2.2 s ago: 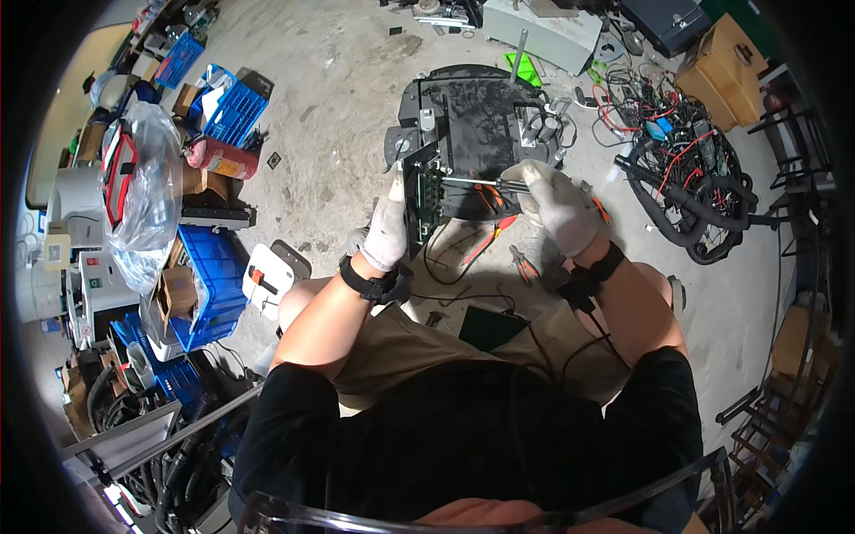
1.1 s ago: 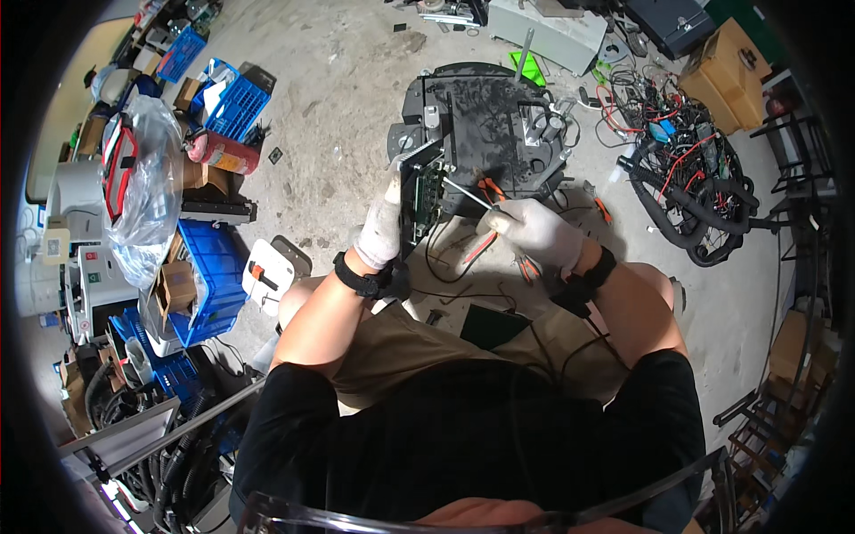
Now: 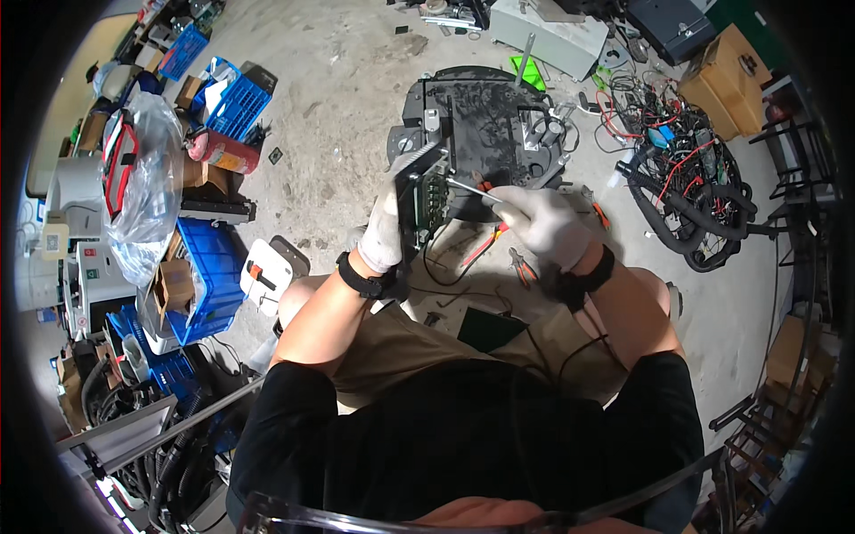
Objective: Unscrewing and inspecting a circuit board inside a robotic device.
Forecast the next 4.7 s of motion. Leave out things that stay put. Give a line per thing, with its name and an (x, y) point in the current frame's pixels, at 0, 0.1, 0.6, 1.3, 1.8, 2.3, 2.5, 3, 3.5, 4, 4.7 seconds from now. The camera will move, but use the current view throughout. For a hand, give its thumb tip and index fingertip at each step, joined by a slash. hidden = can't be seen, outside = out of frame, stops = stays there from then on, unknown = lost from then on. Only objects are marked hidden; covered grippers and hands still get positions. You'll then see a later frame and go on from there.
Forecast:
black-handled screwdriver: (494, 199) (489, 199) (497, 199) (490, 206) (484, 206) (488, 210) (489, 191) (491, 178) (493, 183) (496, 193) (498, 192)
left hand: (396, 192)/(433, 160) (402, 184)/(434, 164) (400, 178)/(431, 156) (403, 191)/(425, 167) (407, 190)/(425, 168) (419, 176)/(439, 174) (390, 166)/(434, 168) (389, 169)/(430, 162) (389, 172)/(431, 171) (398, 175)/(444, 178) (396, 172)/(439, 174)
right hand: (508, 199)/(488, 213) (515, 190)/(490, 201) (512, 197)/(491, 214) (492, 215)/(480, 218) (491, 222)/(483, 201) (497, 203)/(487, 209) (524, 175)/(493, 191) (527, 168)/(514, 180) (517, 183)/(507, 181) (518, 190)/(507, 188) (518, 197)/(509, 191)

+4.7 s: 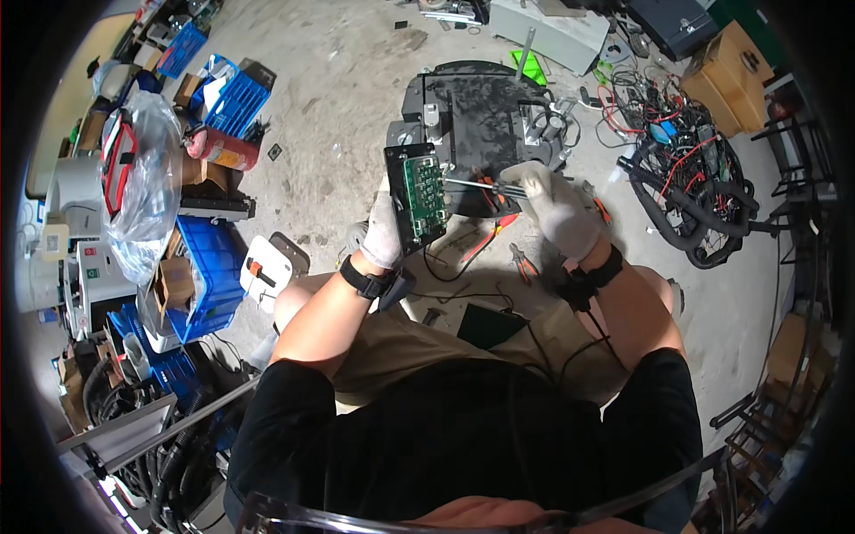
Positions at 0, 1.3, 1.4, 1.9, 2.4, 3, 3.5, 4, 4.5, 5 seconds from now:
left hand: (391, 167)/(436, 168) (394, 171)/(442, 172) (394, 172)/(442, 172) (396, 170)/(442, 171) (394, 171)/(440, 170) (396, 176)/(441, 167) (384, 171)/(434, 168) (376, 171)/(427, 163) (377, 178)/(434, 166) (389, 172)/(433, 166)
right hand: (516, 191)/(507, 186) (523, 187)/(514, 175) (524, 186)/(516, 173) (523, 185)/(515, 173) (521, 184)/(515, 164) (530, 182)/(524, 168) (525, 184)/(519, 180) (525, 187)/(522, 178) (524, 186)/(522, 175) (518, 187)/(532, 213)

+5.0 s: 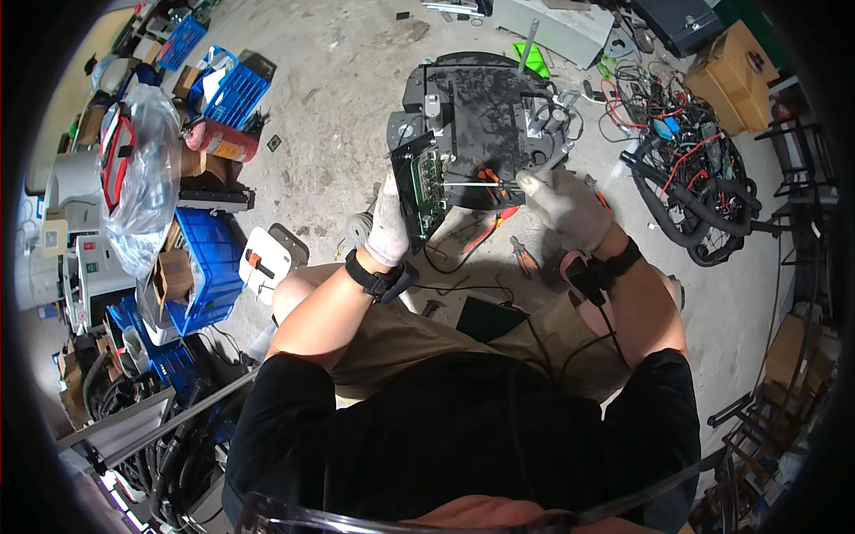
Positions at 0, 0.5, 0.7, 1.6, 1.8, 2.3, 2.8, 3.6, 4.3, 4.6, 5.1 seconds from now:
black-handled screwdriver: (501, 186) (495, 180) (498, 183) (502, 182) (500, 181) (496, 180) (498, 179) (498, 207) (504, 193) stops
right hand: (521, 180)/(534, 207) (519, 189)/(519, 177) (521, 185)/(516, 171) (524, 181)/(517, 155) (524, 178)/(515, 152) (527, 182)/(517, 150) (524, 179)/(515, 156) (515, 191)/(515, 189) (528, 178)/(529, 180) stops

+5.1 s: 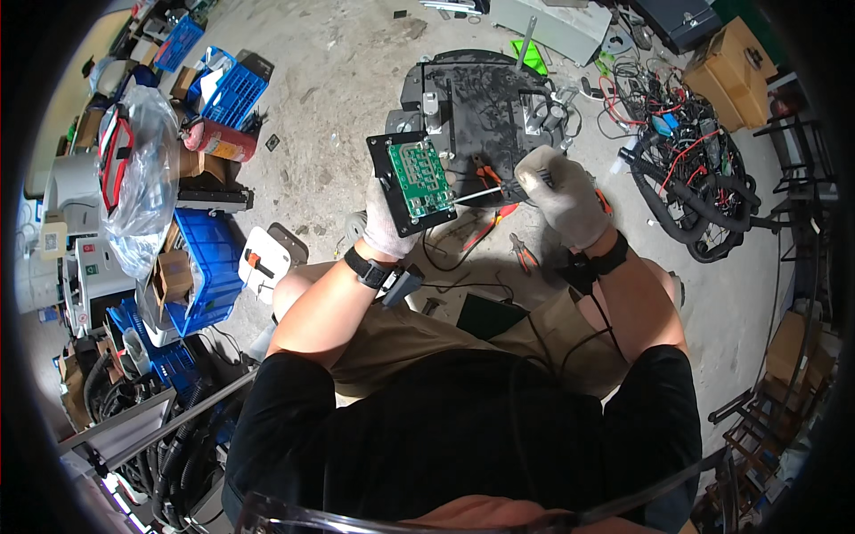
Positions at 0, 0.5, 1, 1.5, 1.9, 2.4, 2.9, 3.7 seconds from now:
right hand: (526, 170)/(529, 180) (507, 202)/(504, 189) (519, 186)/(513, 174) (518, 187)/(509, 172) (520, 187)/(512, 174) (522, 186)/(512, 179) (522, 181)/(511, 171) (519, 181)/(512, 168)

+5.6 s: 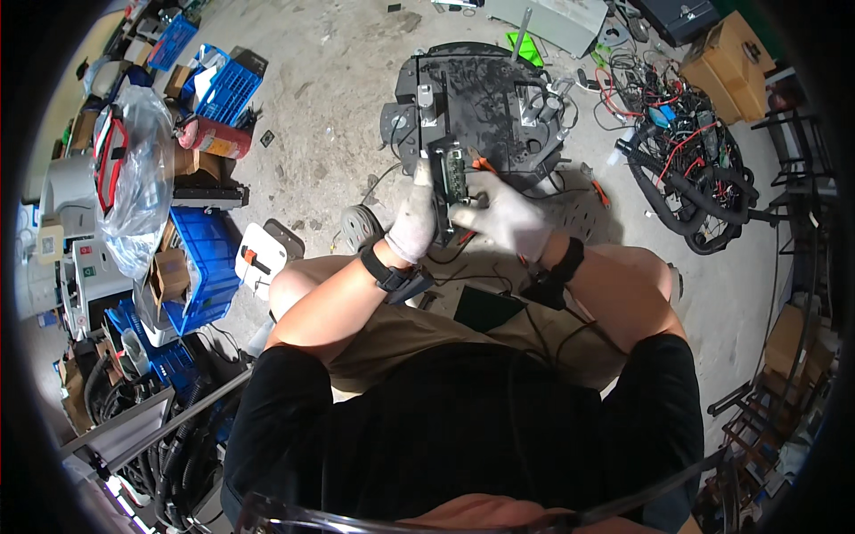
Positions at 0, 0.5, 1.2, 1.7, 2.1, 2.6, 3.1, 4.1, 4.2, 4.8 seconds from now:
black mounting plate with silver heatsink: (442, 191) (421, 172) (407, 173) (410, 174) (415, 176) (409, 174) (409, 175) hidden hidden hidden
green circuit board: (456, 179) (514, 133) (490, 150) (488, 154) (488, 155) (479, 144) (475, 142) hidden hidden hidden
black-handled screwdriver: hidden (525, 203) (528, 199) (532, 189) (535, 176) (537, 168) (541, 169) hidden hidden hidden
white thermal pad strip: hidden (525, 130) (503, 140) (495, 138) (490, 140) (480, 133) (492, 132) (406, 213) (402, 218) (374, 235)
left hand: (423, 161)/(466, 163) (403, 147)/(443, 133) (387, 147)/(434, 137) (379, 148)/(431, 135) (390, 147)/(440, 137) (369, 155)/(420, 135) (365, 162)/(422, 136) (444, 122)/(445, 120) (446, 122)/(437, 118) (455, 112)/(450, 113)
right hand: (457, 210)/(458, 196) (539, 135)/(490, 149) (536, 137)/(495, 169) (511, 157)/(505, 161) (512, 155)/(502, 156) (514, 158)/(518, 166) (520, 160)/(523, 163) (440, 223)/(430, 202) (434, 227)/(427, 211) (397, 240)/(390, 216)

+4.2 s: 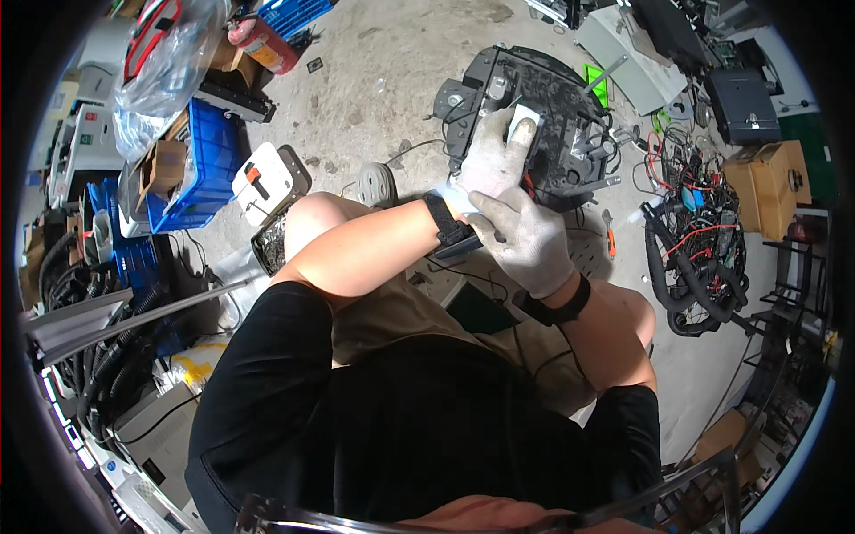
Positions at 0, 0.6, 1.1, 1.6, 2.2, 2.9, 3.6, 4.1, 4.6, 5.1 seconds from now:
black mounting plate with silver heatsink: hidden hidden hidden hidden (481, 110) (471, 97) (471, 99) (474, 103) (522, 167) (526, 166)
green circuit board: hidden hidden hidden hidden (565, 114) (543, 93) (535, 100) (537, 108) (567, 166) (575, 160)
black-handled screwdriver: hidden hidden hidden (500, 253) (623, 194) (594, 209) (576, 199) (652, 209) hidden hidden
white thermal pad strip: (454, 198) (424, 204) (419, 194) (451, 179) (637, 132) (574, 205) (561, 213) hidden hidden hidden
left hand: (528, 125)/(515, 117) (536, 119)/(525, 116) (546, 120)/(527, 102) (527, 110)/(526, 116) (458, 75)/(507, 74) (443, 70)/(493, 64) (462, 87)/(494, 73) (461, 80)/(500, 73) (518, 134)/(549, 147) (520, 127)/(559, 145)
right hand: (481, 219)/(483, 201) (446, 218)/(450, 192) (454, 233)/(437, 208) (489, 180)/(481, 188) (669, 161)/(658, 165) (597, 196)/(592, 203) (566, 208)/(563, 210) (682, 187)/(673, 178) (543, 188)/(554, 156) (548, 185)/(564, 153)

